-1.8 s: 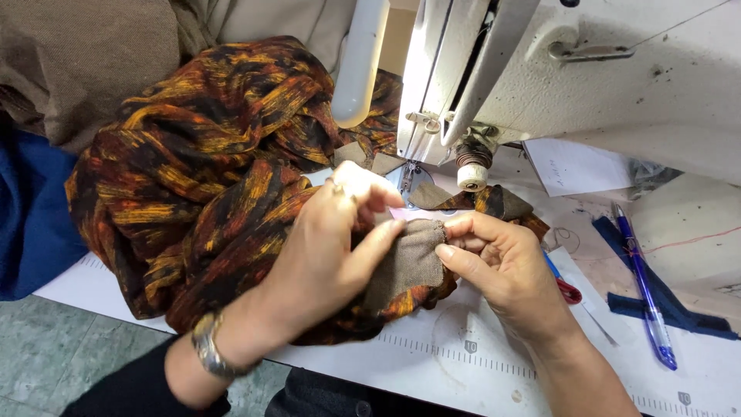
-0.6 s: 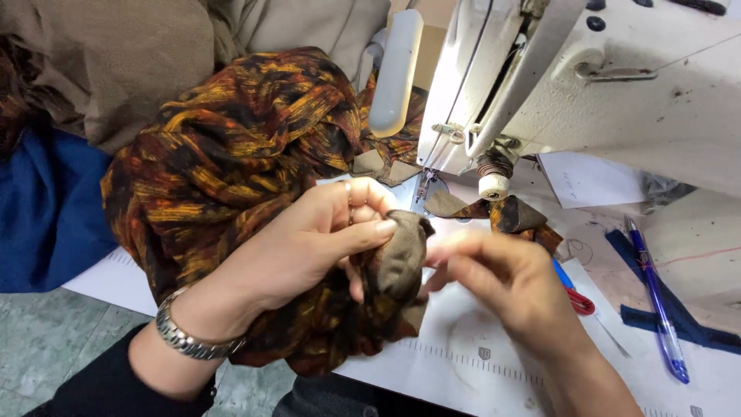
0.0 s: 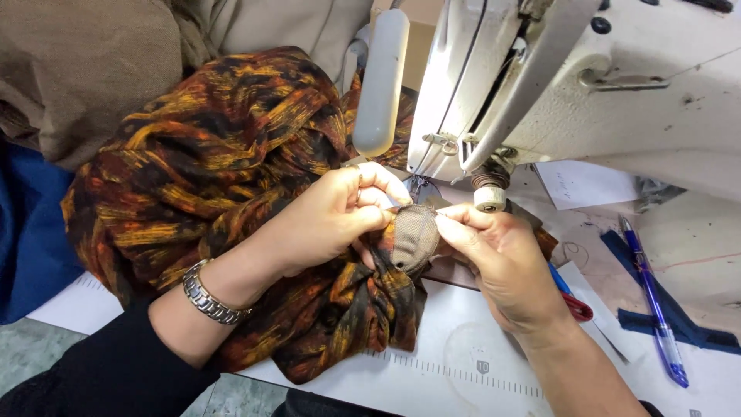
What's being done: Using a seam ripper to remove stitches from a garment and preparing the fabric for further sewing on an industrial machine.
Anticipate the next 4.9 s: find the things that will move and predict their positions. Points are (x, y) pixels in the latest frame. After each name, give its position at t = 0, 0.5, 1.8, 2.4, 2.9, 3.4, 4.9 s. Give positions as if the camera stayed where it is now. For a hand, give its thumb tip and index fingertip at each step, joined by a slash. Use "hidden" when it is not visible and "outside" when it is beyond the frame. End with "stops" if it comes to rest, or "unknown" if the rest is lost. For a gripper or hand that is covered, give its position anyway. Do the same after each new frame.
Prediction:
left hand: (388, 219)/(404, 208) (408, 223)/(402, 231) (410, 231)/(404, 237) (408, 232)/(405, 240) (409, 233)/(404, 243) (408, 232)/(401, 242) (407, 234)/(397, 229)
right hand: (438, 223)/(425, 230) (431, 231)/(426, 231) (420, 237)/(424, 228) (427, 234)/(424, 235) (425, 235)/(425, 236) (429, 230)/(425, 237) (432, 224)/(442, 234)

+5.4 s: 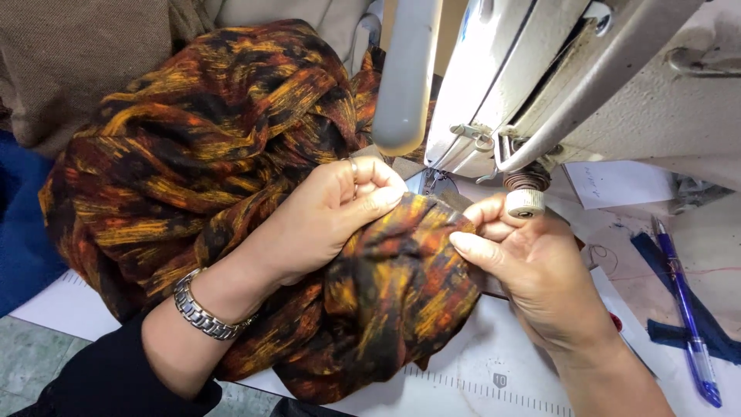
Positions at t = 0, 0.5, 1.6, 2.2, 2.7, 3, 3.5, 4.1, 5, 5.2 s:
orange and black patterned garment: (243, 191) (243, 191) (246, 190) (242, 195) (249, 215) (257, 214) (255, 215) (260, 216) (256, 237) (253, 239)
left hand: (402, 192)/(404, 211) (409, 193)/(370, 222) (419, 229)/(399, 242) (414, 260)/(431, 244) (417, 289)/(411, 263) (431, 286)/(422, 244) (432, 244)/(413, 211) (272, 245)/(293, 242) (391, 384)/(396, 354) (394, 410)/(387, 404)
right hand: (455, 241)/(465, 230) (452, 244)/(442, 230) (436, 254)/(435, 263) (444, 245)/(443, 246) (454, 305)/(453, 305) (440, 362)/(443, 312) (430, 393)/(434, 331) (406, 394)/(389, 329) (471, 298)/(472, 288) (461, 357)/(454, 333)

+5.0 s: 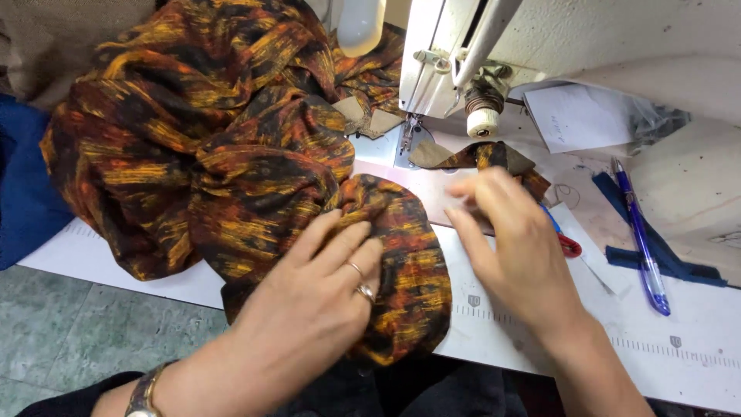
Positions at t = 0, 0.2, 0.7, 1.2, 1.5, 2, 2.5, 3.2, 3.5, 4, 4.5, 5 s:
left hand: (376, 286)/(380, 265) (380, 311)/(374, 312) (386, 313)/(380, 301) (388, 321)/(391, 297) (389, 317)/(393, 295) (389, 311)/(390, 293) (389, 308)/(384, 299) (386, 305)/(382, 296) (385, 310)/(383, 296) (405, 314)/(414, 281) (396, 316)/(418, 278) (395, 321)/(418, 279)
right hand: (444, 212)/(444, 206) (437, 264)/(430, 244) (444, 284)/(431, 270) (455, 264)/(443, 258) (446, 275)/(431, 263) (448, 274)/(435, 264) (445, 272)/(435, 264) (443, 274)/(434, 263) (445, 273)/(433, 262) (443, 273)/(435, 263) (538, 208)/(528, 205) (580, 262)/(579, 253)

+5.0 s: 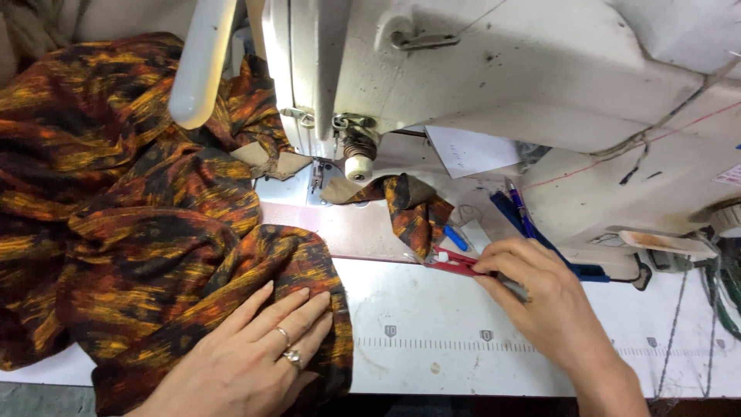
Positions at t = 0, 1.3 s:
red thread snips: (460, 263) (473, 256)
left hand: (310, 366)/(330, 318) (384, 220)/(390, 210)
right hand: (478, 280)/(477, 272) (476, 240)/(473, 234)

